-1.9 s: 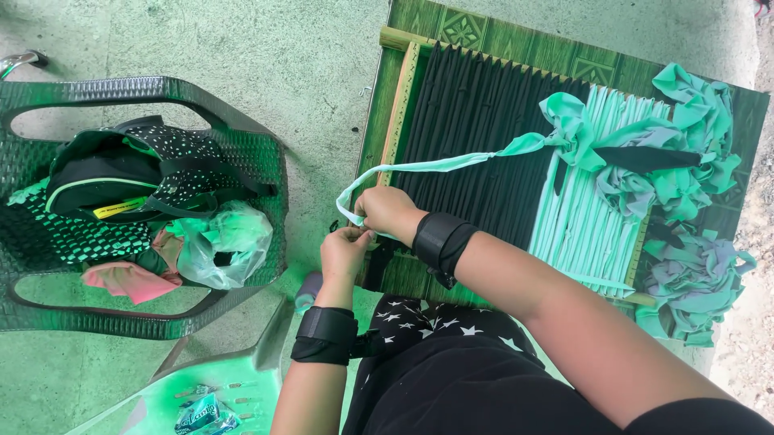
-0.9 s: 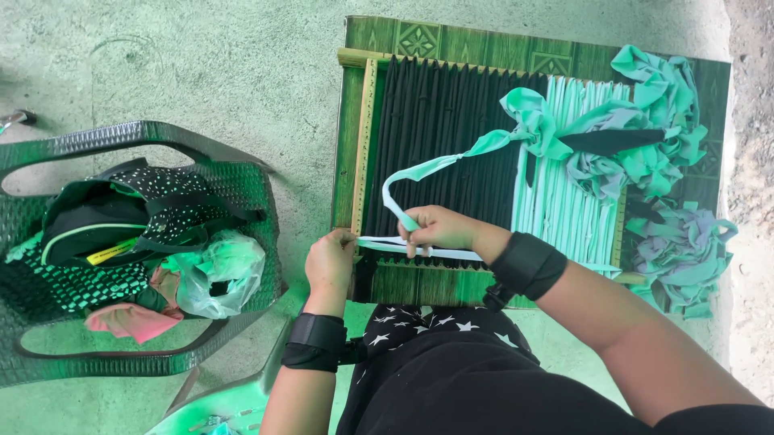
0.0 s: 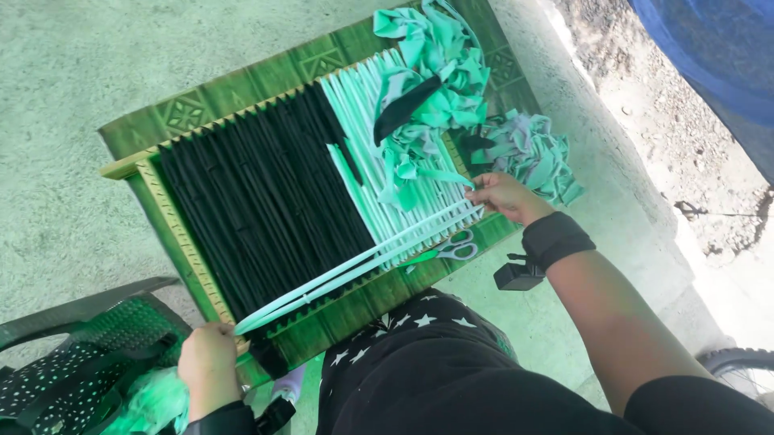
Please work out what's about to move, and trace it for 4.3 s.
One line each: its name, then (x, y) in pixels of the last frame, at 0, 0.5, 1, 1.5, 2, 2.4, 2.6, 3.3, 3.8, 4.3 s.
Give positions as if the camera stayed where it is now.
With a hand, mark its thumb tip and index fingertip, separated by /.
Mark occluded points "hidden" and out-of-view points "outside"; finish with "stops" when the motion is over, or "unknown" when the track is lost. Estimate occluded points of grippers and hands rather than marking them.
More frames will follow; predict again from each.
long knotted mint-green fabric strip: (423, 127) (424, 123) (422, 123) (407, 118) (414, 125) (399, 123) (413, 110) (429, 116) (418, 112) (432, 111)
left hand: (231, 332)/(229, 330) (217, 341)/(216, 340) (215, 346)/(216, 346) (237, 314)/(228, 311) (384, 230)/(367, 203) (337, 228)/(335, 216) (363, 206)/(374, 189) (380, 201)/(381, 185) (382, 227)/(387, 221) (307, 228)/(318, 223)
right hand: (468, 194)/(466, 189) (473, 207)/(475, 210) (476, 212)/(471, 212) (384, 220)/(381, 202) (381, 227)/(375, 223) (386, 210)/(375, 187) (376, 201)/(357, 182) (429, 154)/(430, 154) (400, 181)/(391, 159) (537, 49)/(524, 47)

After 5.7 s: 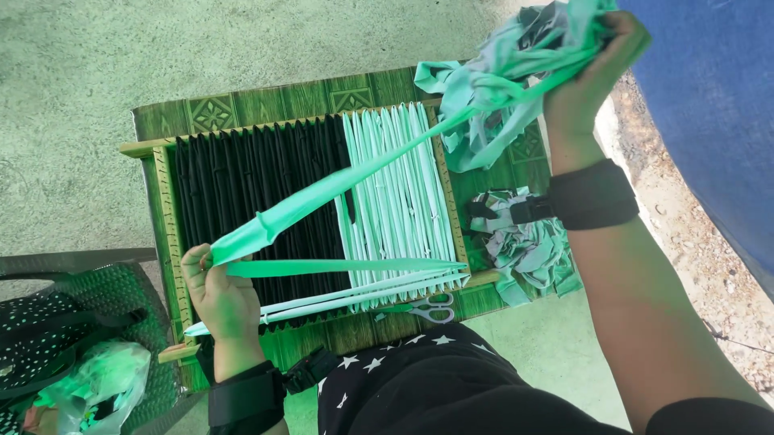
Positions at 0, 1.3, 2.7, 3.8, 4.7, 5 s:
long knotted mint-green fabric strip: (496, 87) (458, 144) (424, 156) (461, 150) (480, 140) (480, 143)
left hand: (212, 257)/(205, 248) (215, 313)/(197, 311) (204, 331)/(199, 309) (223, 295)/(223, 290) (351, 292)/(360, 279) (342, 276)/(341, 276)
right hand: (565, 32)/(599, 19) (395, 201)/(408, 203) (228, 325)/(199, 311) (391, 256)/(386, 255) (465, 264)/(469, 261) (463, 263)/(463, 257)

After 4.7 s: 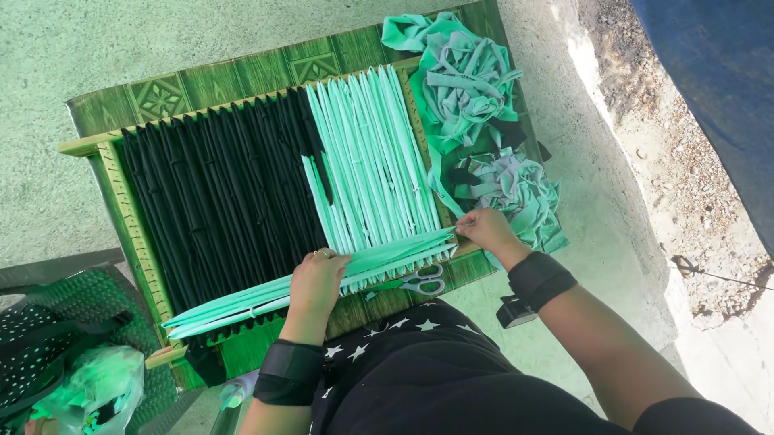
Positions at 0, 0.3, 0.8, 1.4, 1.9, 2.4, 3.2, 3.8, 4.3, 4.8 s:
long knotted mint-green fabric strip: (460, 97) (460, 100) (460, 95) (467, 86) (432, 93) (430, 97) (416, 100) (422, 102) (432, 94) (447, 89)
left hand: (342, 272)/(349, 259) (330, 258)/(329, 258) (375, 248)/(383, 238) (230, 128)/(240, 139) (222, 236)/(220, 232) (169, 260)/(198, 256) (159, 306)/(160, 299) (205, 305)/(202, 296) (281, 250)/(284, 241) (376, 235)/(382, 219)
right hand: (456, 230)/(459, 226) (454, 229)/(453, 222) (448, 227)/(446, 219) (496, 210)/(482, 197) (455, 218)/(455, 215) (431, 208)/(430, 203) (310, 230)/(306, 230) (334, 232)/(341, 232) (412, 215)/(405, 210) (451, 191)/(451, 187)

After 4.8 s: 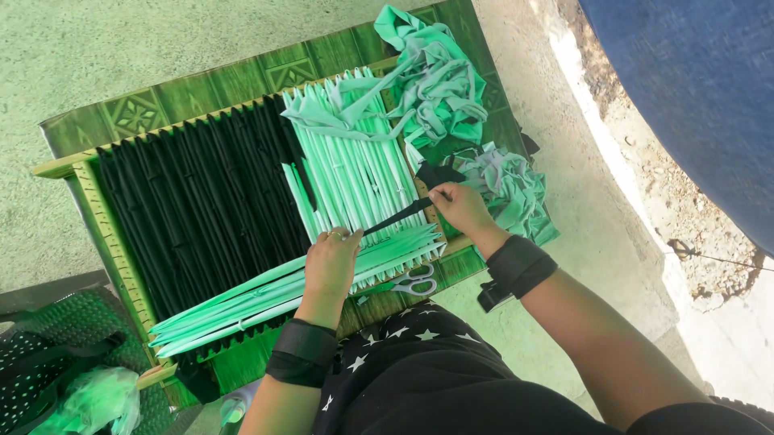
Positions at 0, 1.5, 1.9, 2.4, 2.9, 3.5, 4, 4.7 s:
long knotted mint-green fabric strip: (417, 97) (373, 99) (360, 107) (372, 105) (363, 105) (320, 111) (221, 138) (242, 137)
left hand: (355, 249)/(360, 232) (36, 103)/outside (200, 226)/(183, 205) (214, 221)/(218, 214) (176, 281)/(169, 261) (145, 318)/(139, 324) (120, 347)/(123, 342) (177, 315)/(174, 307)
right hand: (430, 199)/(430, 194) (429, 199)/(426, 199) (436, 228)/(431, 224) (438, 217)/(439, 211) (423, 191)/(409, 186) (327, 97)/(327, 84) (207, 195)/(160, 163) (230, 279)/(237, 278)

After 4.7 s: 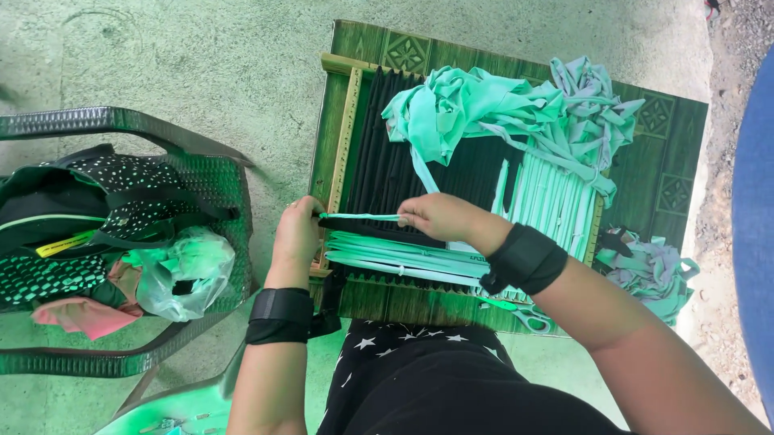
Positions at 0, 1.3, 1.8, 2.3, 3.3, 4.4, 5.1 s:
long knotted mint-green fabric strip: (496, 115) (500, 112) (500, 118) (502, 115) (540, 135) (507, 71) (433, 122)
left hand: (316, 219)/(320, 211) (307, 225)/(299, 219) (316, 221)/(310, 214) (329, 225)/(327, 212) (335, 224)/(331, 218) (384, 55)/(394, 62) (479, 254)/(486, 240)
right hand: (404, 221)/(400, 223) (388, 248)/(389, 238) (393, 237)/(394, 238) (423, 249)/(419, 243) (565, 216)/(564, 200) (599, 251)/(585, 251) (565, 259)/(562, 248)

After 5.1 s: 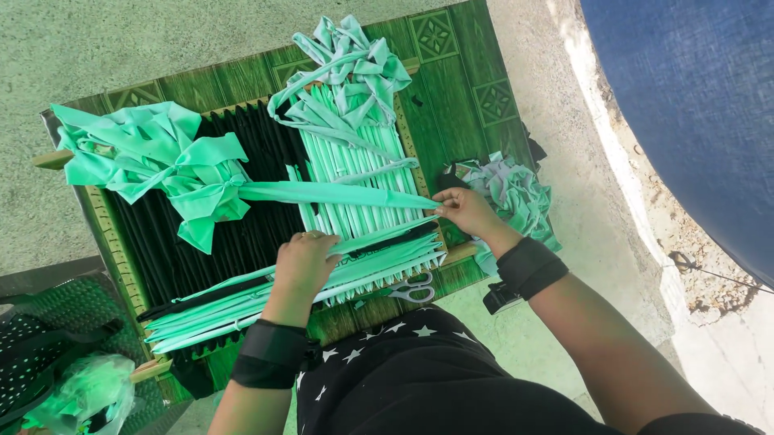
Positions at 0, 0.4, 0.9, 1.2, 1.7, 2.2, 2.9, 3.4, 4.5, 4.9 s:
long knotted mint-green fabric strip: (212, 163) (216, 159) (192, 163) (160, 202) (179, 204) (239, 134) (224, 138) (223, 140) (259, 123) (315, 69)
left hand: (335, 257)/(335, 240) (343, 209)/(351, 187) (214, 245)/(213, 230) (199, 306)/(199, 294) (224, 307)/(209, 307) (237, 249)/(238, 239) (197, 264)/(209, 258) (211, 272)/(211, 260) (200, 277)/(213, 277) (169, 292)/(173, 284)
right hand: (436, 210)/(431, 200) (438, 209)/(441, 205) (406, 202)/(401, 195) (298, 220)/(285, 216) (233, 236)/(208, 234) (272, 120)/(239, 80) (341, 83)/(327, 68) (245, 189)/(240, 185) (297, 147)/(277, 144) outside

